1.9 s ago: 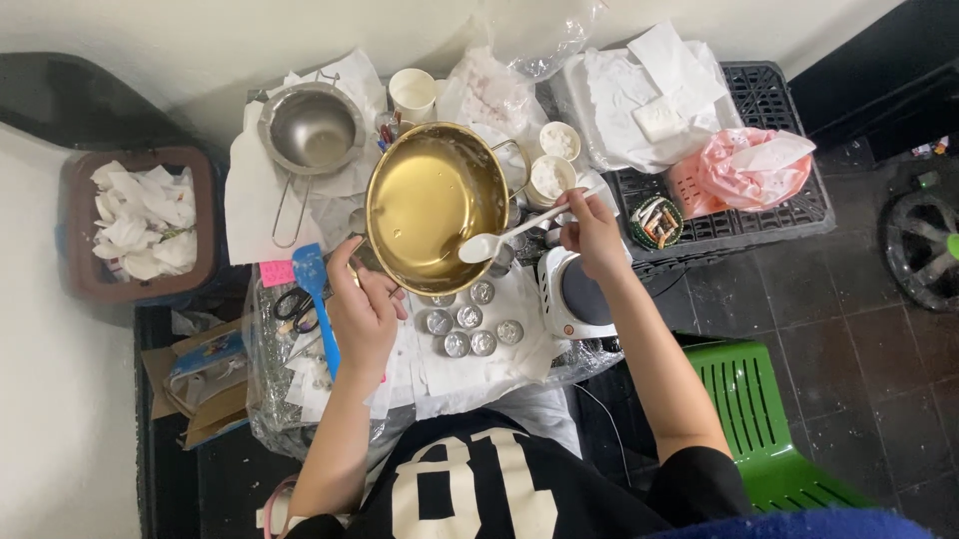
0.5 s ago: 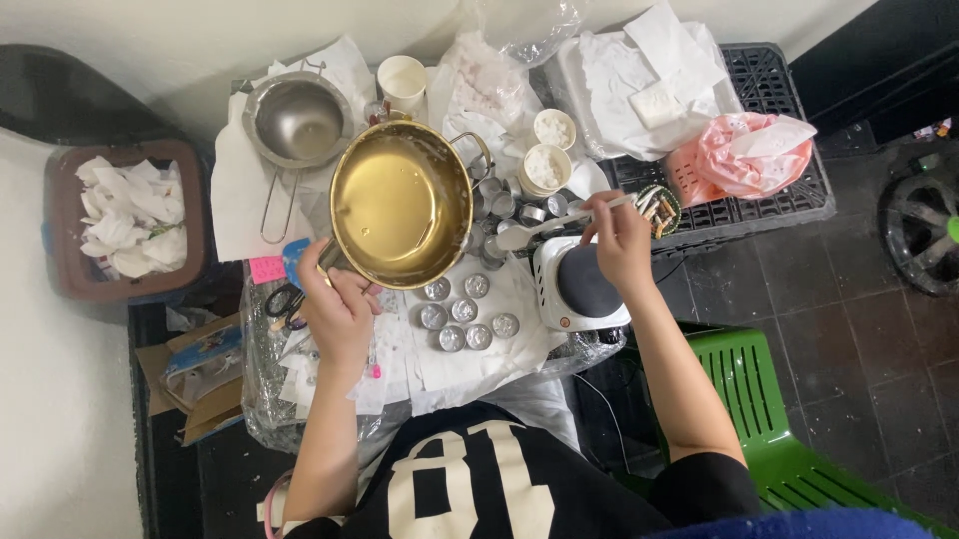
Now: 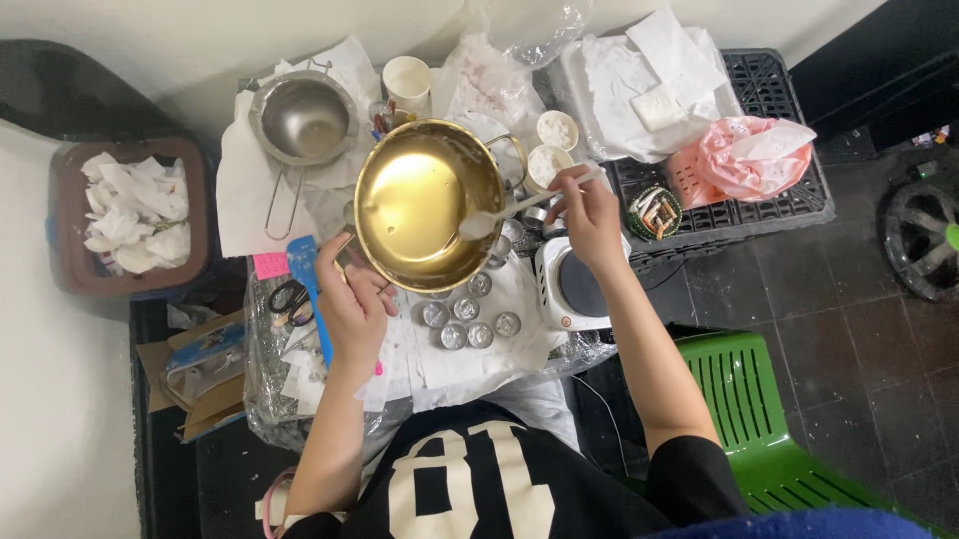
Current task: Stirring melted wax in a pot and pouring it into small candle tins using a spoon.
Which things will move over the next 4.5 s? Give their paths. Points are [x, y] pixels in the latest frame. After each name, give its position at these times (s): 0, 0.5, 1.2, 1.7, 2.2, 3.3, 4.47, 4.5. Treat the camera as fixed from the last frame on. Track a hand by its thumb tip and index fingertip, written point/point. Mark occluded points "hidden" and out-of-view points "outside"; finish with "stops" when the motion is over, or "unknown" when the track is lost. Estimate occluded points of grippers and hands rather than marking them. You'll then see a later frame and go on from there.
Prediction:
gold metal pot: [429, 205] [436, 202] [383, 201] [376, 207] stops
white plastic spoon: [521, 205] [504, 228] [569, 220] [573, 224] [566, 235] [565, 237] [580, 222] [579, 224]
left hand: [357, 266]/[348, 237] [364, 264]/[355, 234] [321, 270]/[309, 243] [312, 279]/[299, 253] [310, 282]/[297, 256] [308, 284]/[297, 258] stops
right hand: [567, 179]/[555, 187] [557, 191]/[543, 204] [616, 196]/[603, 204] [618, 203]/[605, 210] [613, 214]/[602, 220] [603, 222]/[592, 224] [626, 203]/[612, 211] [623, 204]/[610, 211]

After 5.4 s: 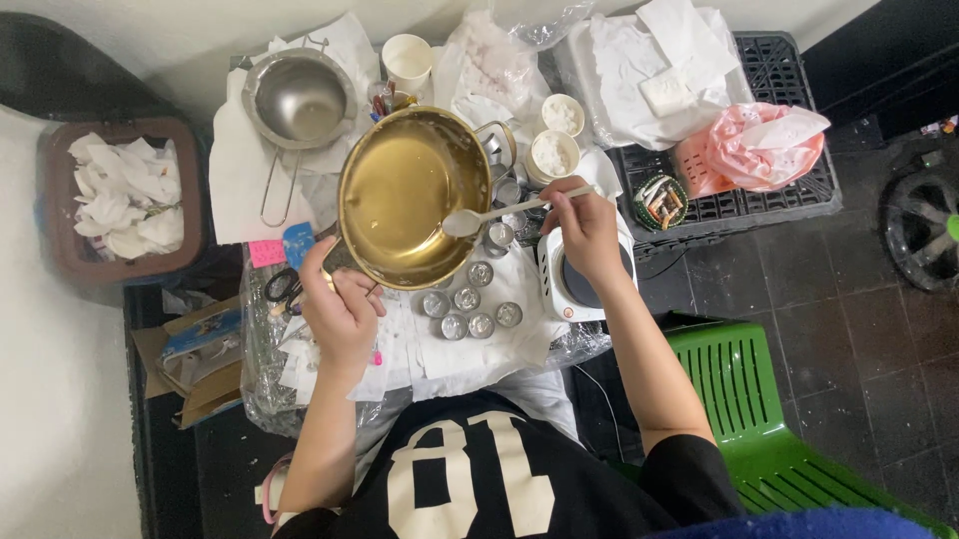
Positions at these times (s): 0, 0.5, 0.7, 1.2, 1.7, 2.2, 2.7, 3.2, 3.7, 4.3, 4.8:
gold metal pot: [414, 198] [440, 196] [437, 196] [393, 192] [378, 195] [374, 197] [371, 197] [375, 197] [435, 206] [458, 201] [405, 196]
white plastic spoon: [514, 208] [534, 219] [558, 214] [582, 216] [575, 222] [575, 220] [573, 221] [586, 207] [537, 212] [544, 223] [575, 215]
left hand: [343, 271]/[329, 240] [362, 263]/[354, 231] [360, 257]/[353, 227] [322, 263]/[310, 233] [305, 270]/[296, 242] [304, 273]/[295, 244] [300, 274]/[291, 245] [305, 272]/[294, 243] [354, 278]/[345, 248] [382, 263]/[376, 234] [339, 264]/[327, 236]
right hand: [555, 193]/[545, 196] [584, 196]/[571, 204] [608, 196]/[596, 204] [629, 197]/[617, 205] [621, 201]/[610, 210] [620, 200]/[611, 207] [610, 209]/[602, 210] [637, 187]/[623, 195] [584, 194]/[573, 199] [597, 196]/[585, 204] [623, 190]/[612, 199]

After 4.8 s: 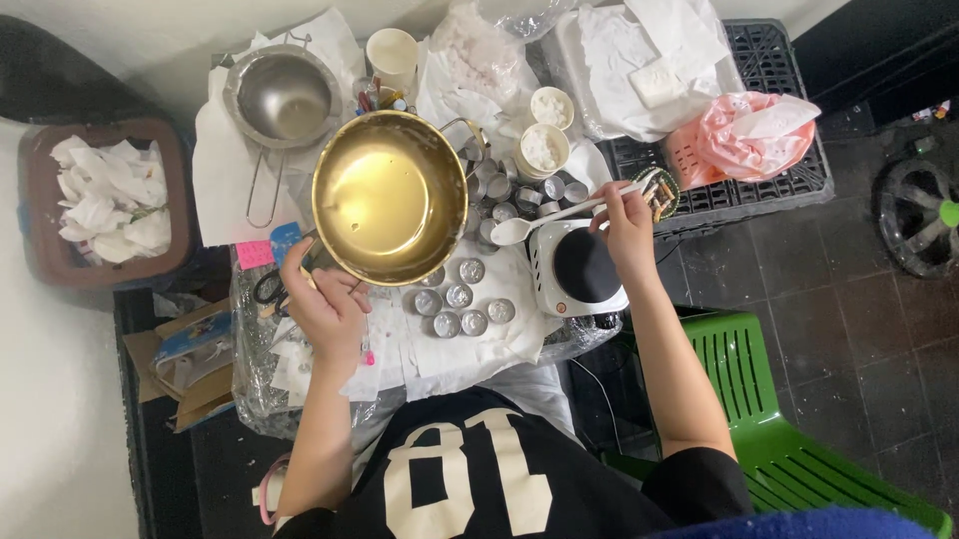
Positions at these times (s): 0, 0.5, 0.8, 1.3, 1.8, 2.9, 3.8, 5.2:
gold metal pot: [390, 198] [379, 199] [377, 200] [370, 198] [370, 198] [413, 204] [246, 229] [259, 240]
white plastic spoon: [563, 213] [560, 217] [560, 219] [564, 217] [582, 194] [496, 237] [524, 218] [559, 241]
left hand: [325, 268]/[312, 241] [313, 273]/[300, 245] [311, 275]/[297, 246] [302, 278]/[287, 249] [298, 277]/[288, 249] [337, 280]/[324, 249] [186, 326]/[170, 305] [186, 339]/[173, 314]
right hand: [611, 187]/[600, 196] [601, 194]/[592, 200] [595, 202]/[589, 205] [603, 203]/[595, 207] [643, 177]/[624, 187] [550, 215]/[537, 224] [569, 206]/[560, 210] [621, 240]/[600, 239]

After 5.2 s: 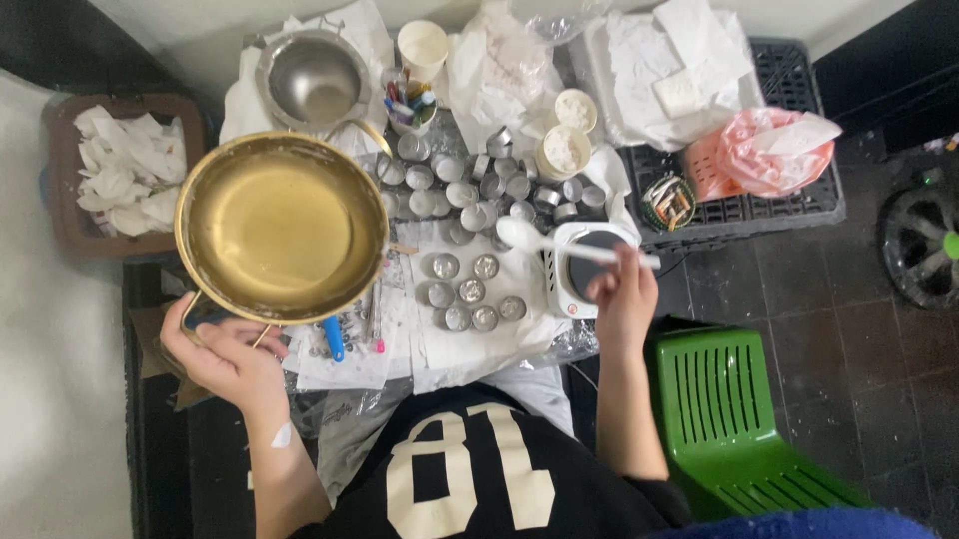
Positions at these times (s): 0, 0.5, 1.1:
gold metal pot: [282, 228] [417, 242] [604, 272]
white plastic spoon: [574, 250] [646, 296] [736, 373]
left hand: [204, 320]/[193, 294] [317, 299]/[318, 276] [524, 283]/[528, 264]
right hand: [636, 254]/[615, 251] [705, 328]/[686, 318] [775, 429]/[759, 411]

